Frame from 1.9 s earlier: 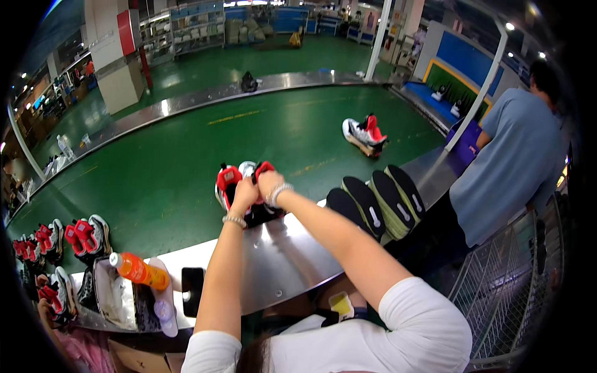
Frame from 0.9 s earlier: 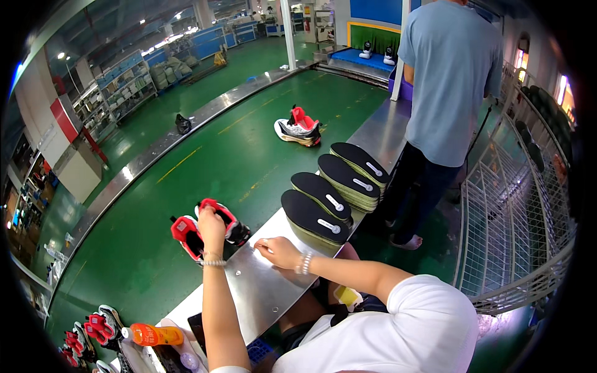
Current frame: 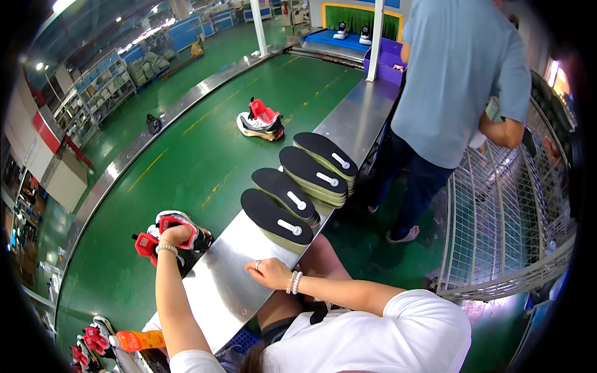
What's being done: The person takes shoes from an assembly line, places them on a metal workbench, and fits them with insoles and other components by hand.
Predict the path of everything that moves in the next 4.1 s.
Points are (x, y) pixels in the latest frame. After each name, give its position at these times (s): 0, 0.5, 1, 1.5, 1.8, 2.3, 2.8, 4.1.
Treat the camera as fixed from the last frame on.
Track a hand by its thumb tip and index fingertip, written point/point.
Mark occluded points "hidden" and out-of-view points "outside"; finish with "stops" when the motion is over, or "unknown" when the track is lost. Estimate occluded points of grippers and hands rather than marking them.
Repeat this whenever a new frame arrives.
white and black sneaker with red lining: (186, 231) (175, 238) (171, 242) (164, 247) stops
white and black sneaker with red lining: (260, 122) (260, 122) (260, 122) (260, 122) (260, 122) (251, 128) (256, 127) (210, 200)
white and black sneaker with red lining: hidden hidden hidden hidden (249, 113) (249, 113) (261, 104) (214, 189)
left hand: (177, 222)/(174, 226) (153, 221)/(164, 225) (147, 221)/(156, 221) (154, 242)/(160, 244) (119, 359)/(116, 361) outside (147, 347)/(136, 343) (219, 206)/(195, 199)
right hand: (251, 270)/(249, 268) (255, 271)/(253, 269) (258, 269)/(256, 267) (260, 268)/(257, 267) (257, 271)/(255, 269) (252, 135)/(251, 124) (274, 132)/(274, 117) (283, 224)/(276, 191)

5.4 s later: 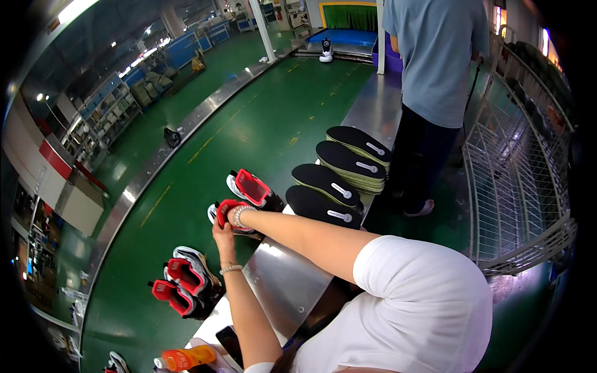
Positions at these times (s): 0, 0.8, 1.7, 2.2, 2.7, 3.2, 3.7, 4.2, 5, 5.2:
white and black sneaker with red lining: (229, 218) (219, 226) (231, 223) (239, 218) (226, 223) stops
white and black sneaker with red lining: (254, 191) (254, 191) (254, 191) (254, 191) (251, 206) (257, 201) (246, 203) (231, 215) (246, 210) (243, 213)
black insole with pale underside: (326, 184) (326, 184) (321, 176) (325, 173) (285, 176) (262, 182) hidden hidden hidden hidden
left hand: (229, 221)/(225, 210) (234, 213)/(231, 216) (232, 224)/(228, 223) (242, 224)/(242, 224) (274, 200)/(264, 206) (243, 203)/(237, 207) (240, 209)/(236, 210) (238, 215)/(234, 216) (244, 206)/(246, 208) (243, 206)/(247, 206)
right hand: (234, 220)/(232, 215) (287, 206)/(285, 203) (331, 187)/(328, 165) (328, 185)/(323, 161) (284, 172)/(288, 171) (248, 189)/(254, 189) (243, 210)/(244, 207) (240, 216)/(239, 212) (320, 246)/(320, 250) (318, 244)/(319, 248)

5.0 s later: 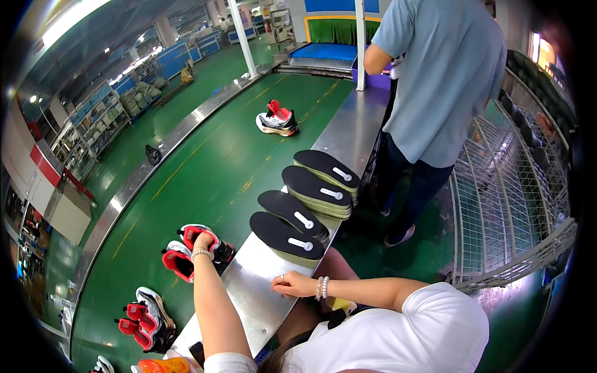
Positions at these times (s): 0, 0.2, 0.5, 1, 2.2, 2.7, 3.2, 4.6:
white and black sneaker with red lining: (181, 262) (181, 262) (181, 262) (181, 262) (181, 262) (178, 284) (173, 277) (161, 313)
white and black sneaker with red lining: (207, 243) (204, 246) (198, 249) (206, 252) (198, 253) (187, 250) stops
left hand: (209, 235)/(211, 238) (209, 236)/(213, 235) (201, 248)/(205, 248) (194, 240)/(195, 240) (177, 243)/(176, 242) (166, 268)/(167, 272) (160, 256)/(170, 259) outside
right hand: (275, 289)/(276, 292) (273, 287)/(275, 290) (273, 288)/(273, 290) (277, 285)/(276, 286) (284, 278)/(283, 282) (284, 277)/(284, 281) (288, 268)/(287, 273) (286, 267)/(285, 272)

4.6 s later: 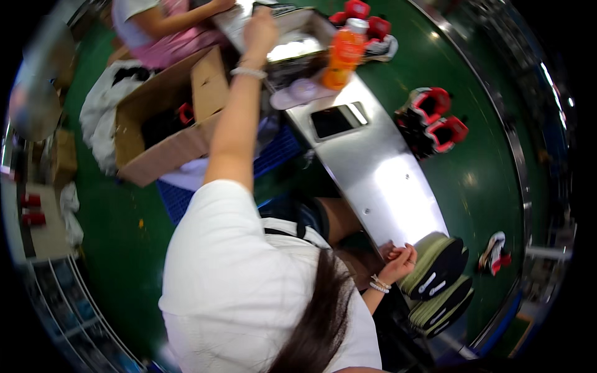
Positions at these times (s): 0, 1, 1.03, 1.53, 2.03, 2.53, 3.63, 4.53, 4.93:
white and black sneaker with red lining: (493, 254) (493, 254) (493, 254) (493, 254) (493, 254) (493, 254) (493, 254) (478, 217) (455, 170)
white and black sneaker with red lining: hidden hidden hidden hidden hidden hidden (509, 256) (489, 243) (478, 198)
open cardboard box: (171, 117) (179, 120) (178, 120) (178, 112) (180, 113) (181, 110) (184, 103) stops
left hand: (270, 21)/(268, 22) (194, 106)/(202, 107) (190, 105)/(197, 104) (229, 70)/(241, 70) (251, 102)/(239, 80) (250, 105)/(238, 82) (381, 152)/(393, 146) (389, 167)/(392, 165) (431, 195)/(450, 181)
right hand: (409, 248)/(404, 244) (425, 253)/(420, 250) (425, 253)/(420, 251) (424, 255)/(419, 252) (424, 256)/(418, 253) (424, 257)/(417, 254) (433, 278)/(428, 272) (477, 230)/(480, 236) (470, 201)/(475, 203)

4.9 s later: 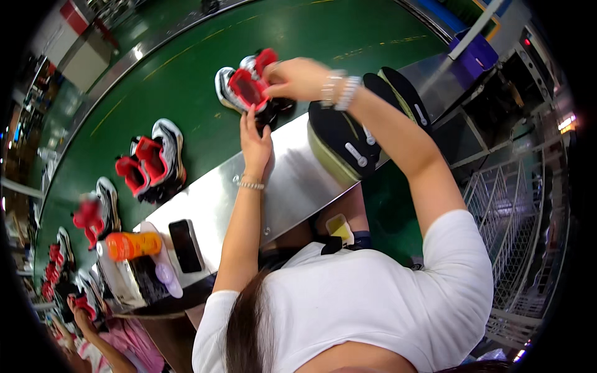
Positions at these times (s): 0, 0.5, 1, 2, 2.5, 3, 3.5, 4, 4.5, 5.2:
white and black sneaker with red lining: (243, 94) (242, 92) (254, 95) (249, 94) (245, 98) (230, 109) (226, 115) (223, 113) (227, 112) (229, 105)
white and black sneaker with red lining: (268, 75) (254, 83) stops
black insole with pale underside: (341, 139) (336, 129) (258, 92) (252, 92) (248, 95) hidden hidden hidden hidden hidden
left hand: (266, 128)/(251, 106) (269, 115)/(255, 100) (244, 78)/(242, 86) (242, 93)/(237, 88) (240, 98)/(233, 89) (228, 106)/(229, 110) (218, 108)/(217, 106) (222, 110)/(221, 114) (217, 103)/(214, 97) (208, 112)/(209, 105)
right hand: (267, 93)/(273, 80) (337, 149)/(339, 112) (290, 86)/(289, 81) (283, 80)/(278, 75) (272, 78)/(275, 75) (248, 102)/(254, 101) (237, 120)/(240, 113) (233, 100)/(235, 98) (227, 108)/(230, 101) (232, 101)/(235, 101)

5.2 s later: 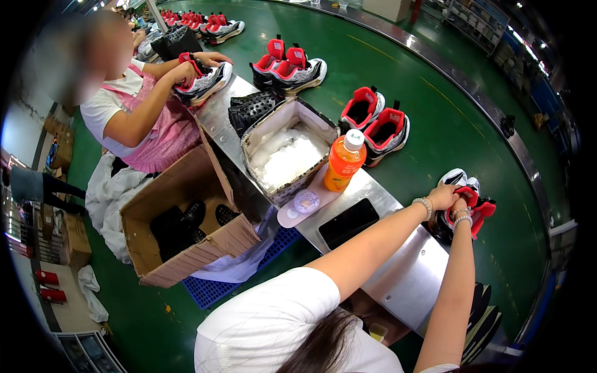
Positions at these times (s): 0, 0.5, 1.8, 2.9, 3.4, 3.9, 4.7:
white and black sneaker with red lining: (454, 202) (449, 201) (446, 197) (437, 191) (435, 188) (439, 197) (439, 197)
black insole with pale underside: hidden hidden (480, 332) (480, 332) (480, 331) (504, 317) (495, 298)
left hand: (456, 195)/(458, 190) (453, 193)/(455, 187) (454, 216)/(453, 210) (456, 179)/(457, 173) (450, 170)/(450, 168) (417, 210)/(418, 208) (268, 156)/(265, 151)
right hand: (454, 199)/(453, 200) (451, 196)/(450, 197) (464, 323)/(472, 324) (462, 323)/(479, 316) (470, 322)/(485, 319) (496, 330)/(501, 329) (497, 308)/(492, 302)

